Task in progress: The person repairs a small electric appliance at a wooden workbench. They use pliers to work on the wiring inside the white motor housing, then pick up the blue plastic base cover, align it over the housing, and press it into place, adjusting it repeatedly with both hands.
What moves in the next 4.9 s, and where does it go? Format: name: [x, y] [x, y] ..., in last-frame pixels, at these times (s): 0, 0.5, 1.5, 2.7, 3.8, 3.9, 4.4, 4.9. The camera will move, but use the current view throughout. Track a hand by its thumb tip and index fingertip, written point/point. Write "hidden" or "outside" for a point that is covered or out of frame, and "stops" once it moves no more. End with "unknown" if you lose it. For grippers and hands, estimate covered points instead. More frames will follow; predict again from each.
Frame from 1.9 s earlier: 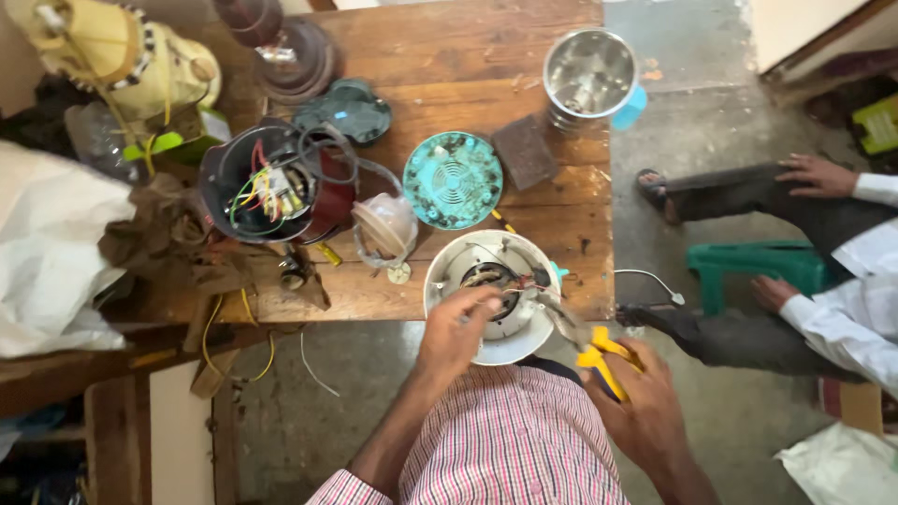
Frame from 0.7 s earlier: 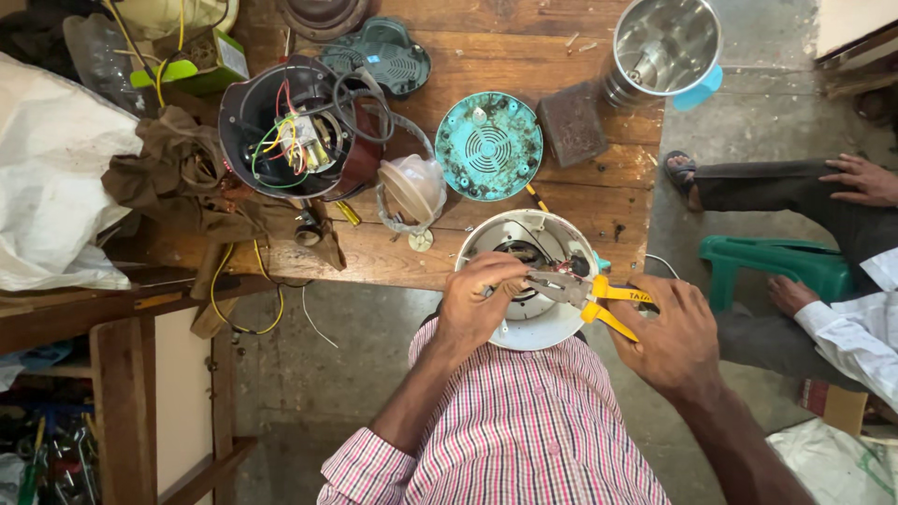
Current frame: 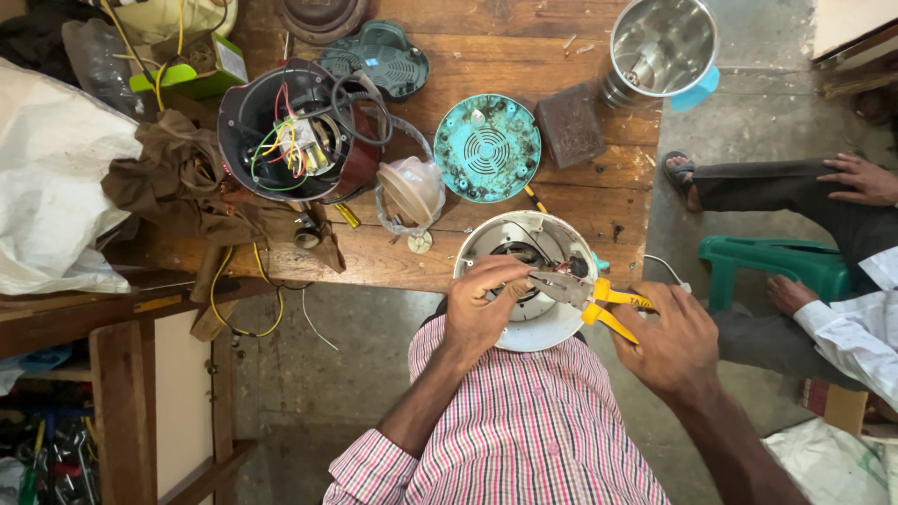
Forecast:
yellow-handled pliers: [595, 299] [623, 284] [607, 273] [611, 272] [610, 279] [613, 280] [637, 233] [596, 219]
left hand: [527, 284]/[527, 267] [520, 240]/[493, 229] [547, 251]/[551, 236] [550, 253]/[551, 238] [549, 254]/[551, 239] [551, 254]/[554, 240] [536, 247]/[534, 234] [543, 256]/[535, 249]
right hand: [616, 327]/[617, 309] [624, 321]/[627, 284] [619, 315]/[615, 273] [628, 307]/[623, 275] [628, 311]/[629, 289] [627, 311]/[631, 292] [624, 259]/[638, 234] [564, 266]/[559, 234]

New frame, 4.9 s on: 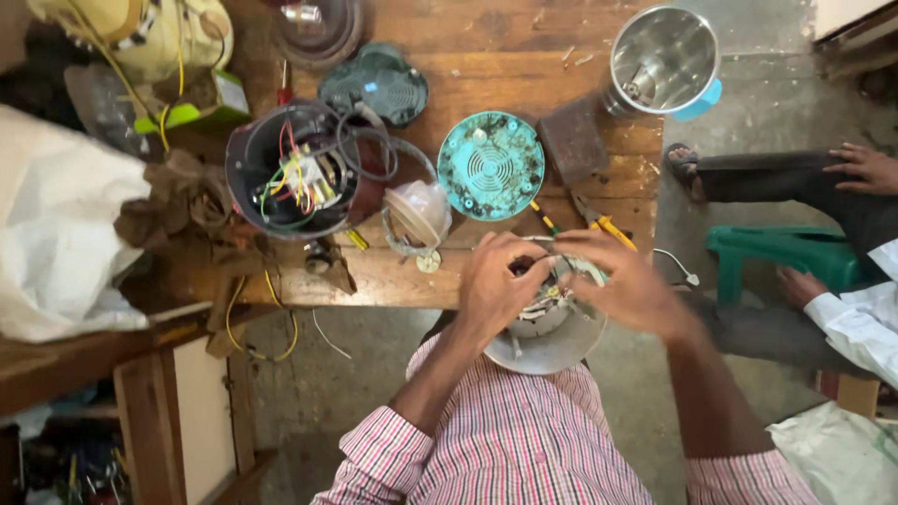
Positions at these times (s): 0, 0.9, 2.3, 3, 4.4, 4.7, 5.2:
blue plastic base cover: [491, 166] [493, 171] [474, 223] [477, 222] [481, 228] [488, 230] [488, 231]
white motor housing: [540, 304] [528, 317] [514, 281] [514, 281] [520, 284] stops
left hand: [550, 263]/[542, 257] [490, 150]/[483, 121] [466, 252]/[448, 213] [473, 248]/[455, 217] [485, 256]/[474, 221] [484, 258]/[478, 221] [488, 259]/[484, 220]
right hand: [572, 272]/[565, 240] [555, 294]/[565, 281] [488, 251]/[496, 241] [493, 251]/[498, 245] [502, 250]/[506, 243] [505, 254]/[509, 248] [504, 256]/[510, 251]

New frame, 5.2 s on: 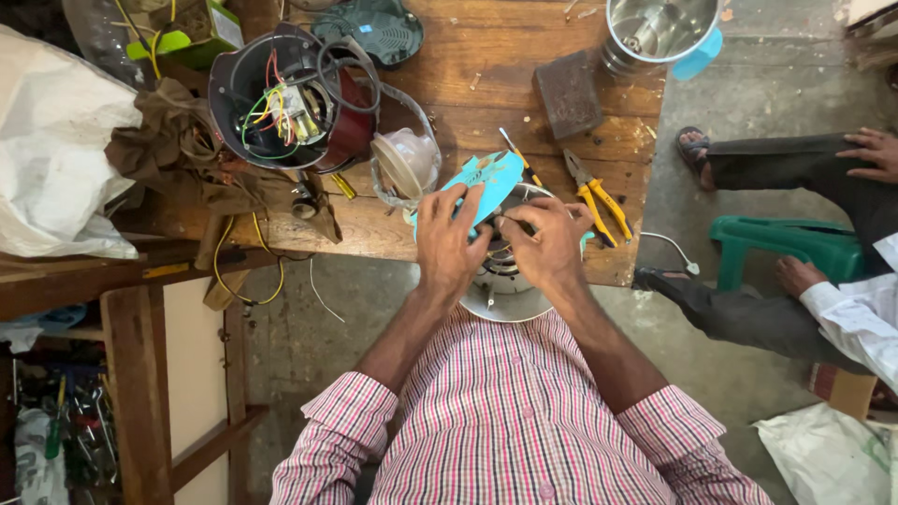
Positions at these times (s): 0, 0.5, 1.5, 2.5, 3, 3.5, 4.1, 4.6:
yellow-handled pliers: [593, 194] [593, 194] [588, 186] [568, 245] [567, 247] [562, 249] [630, 230] [589, 187]
blue plastic base cover: [478, 191] [484, 189] [494, 183] [498, 178] [500, 177] [496, 180] [488, 183] [476, 191]
left hand: [482, 226]/[479, 184] [484, 229]/[481, 187] [487, 220]/[480, 179] [494, 219]/[483, 178] [494, 219]/[483, 174] [493, 222]/[483, 179] [486, 228]/[470, 187] [470, 233]/[457, 191]
right hand: [498, 224]/[504, 220] [501, 225]/[506, 222] [574, 207]/[596, 166] [576, 277]/[585, 250] [567, 278]/[582, 253] [559, 278]/[575, 256] [614, 259]/[625, 246] [587, 187]/[601, 161]

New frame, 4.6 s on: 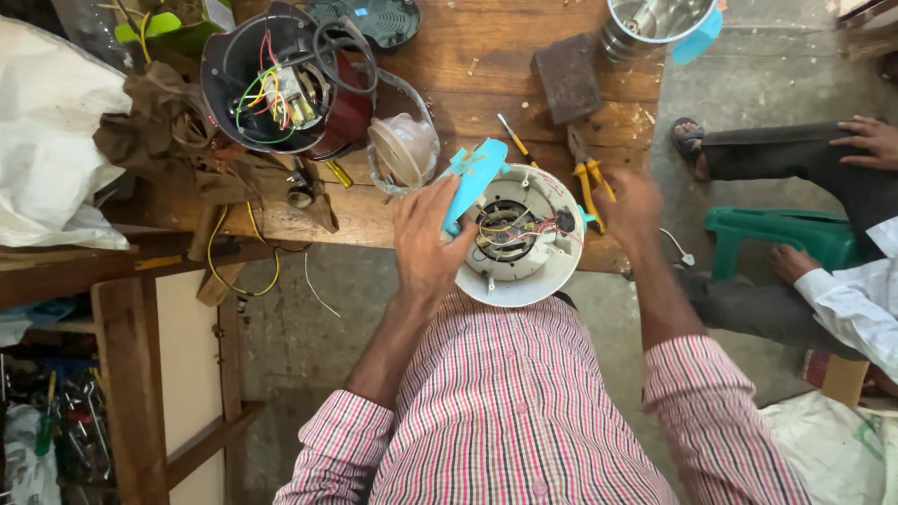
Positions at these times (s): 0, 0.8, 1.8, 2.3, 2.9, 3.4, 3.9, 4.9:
blue plastic base cover: [473, 180] [470, 179] [456, 188] [456, 189] [455, 192] [454, 188] [456, 192] [466, 222]
left hand: [467, 222]/[454, 180] [472, 219]/[457, 175] [453, 229]/[452, 185] [456, 232]/[453, 186] [455, 235]/[453, 189] [447, 233]/[444, 187] [450, 238]/[452, 185] [476, 287]/[495, 268]
right hand: [584, 177]/[598, 151] [477, 276]/[474, 252] [475, 224]/[473, 212] [478, 227]/[476, 214] [476, 223]/[472, 212] [474, 232]/[467, 222] [473, 231]/[466, 221] [591, 231]/[569, 220]

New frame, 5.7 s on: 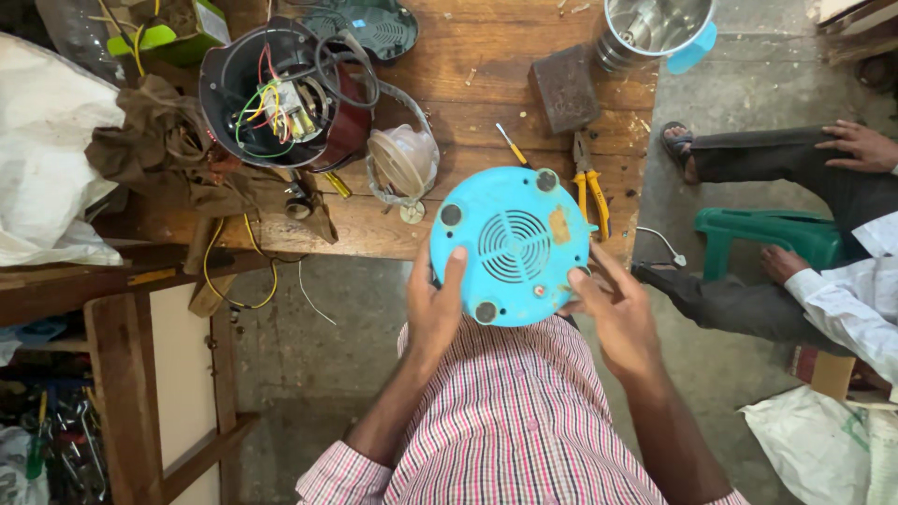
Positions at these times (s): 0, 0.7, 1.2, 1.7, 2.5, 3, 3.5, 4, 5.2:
blue plastic base cover: [511, 247] [509, 255] [468, 273] [503, 198] [460, 179] [448, 181] [483, 172] [501, 166] [495, 163]
white power cord with plug: [661, 237] [661, 237] [661, 237] [663, 242] [667, 250] [562, 294] [486, 288] [482, 257] [548, 230]
left hand: [458, 252]/[449, 224] [468, 284]/[430, 244] [417, 274]/[406, 245] [399, 231]/[419, 226] [401, 217]/[393, 193] [385, 214]/[395, 199] [420, 200]/[429, 189] [439, 190]/[450, 181] [427, 183]/[439, 178]
right hand: [575, 279]/[582, 242] [560, 285]/[582, 245] [519, 324]/[545, 285] [596, 168]/[589, 163] [591, 216]/[586, 200] [549, 311]/[546, 290] [470, 288]/[490, 269] [474, 290]/[482, 272] [548, 226]/[560, 205]

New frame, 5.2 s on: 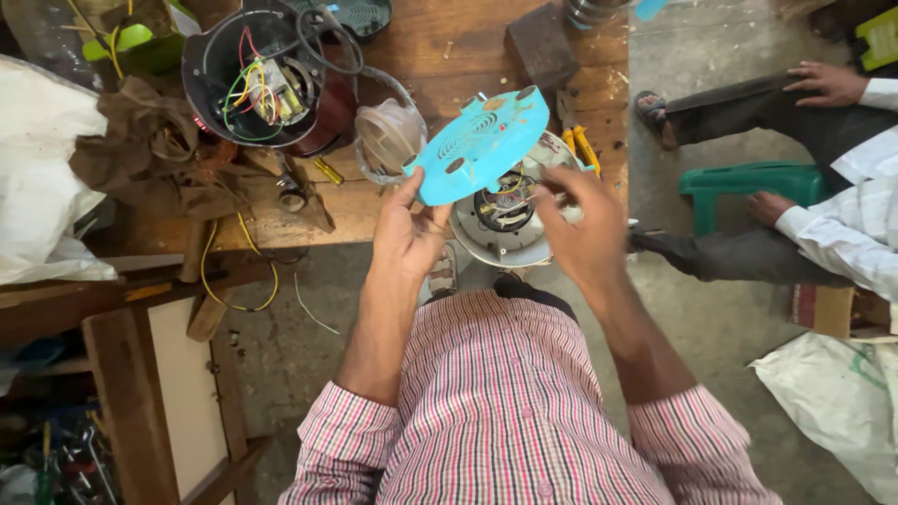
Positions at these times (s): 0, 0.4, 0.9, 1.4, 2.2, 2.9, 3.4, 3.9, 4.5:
blue plastic base cover: [480, 143] [478, 148] [487, 127] [475, 133] [460, 133] [474, 139] [470, 142] [456, 161] [475, 142]
white power cord with plug: [540, 201] [529, 165] [552, 193] [545, 207] [518, 159] [541, 139] [517, 165] hidden hidden
left hand: [415, 171]/[426, 165] [419, 173]/[429, 165] [426, 149]/[436, 141] [411, 154]/[422, 147] [406, 162]/[414, 156] [413, 166]/[422, 157] [414, 161]/[421, 152] [410, 183]/[419, 182] [476, 187]/[455, 134]
right hand: [540, 194]/[550, 172] [533, 166]/[520, 151] [534, 161]/[521, 142] [519, 160]/[506, 149] [520, 166]/[529, 138] [519, 155]/[511, 149] [512, 161]/[509, 148] [583, 157]/[604, 145] [577, 157]/[592, 158]

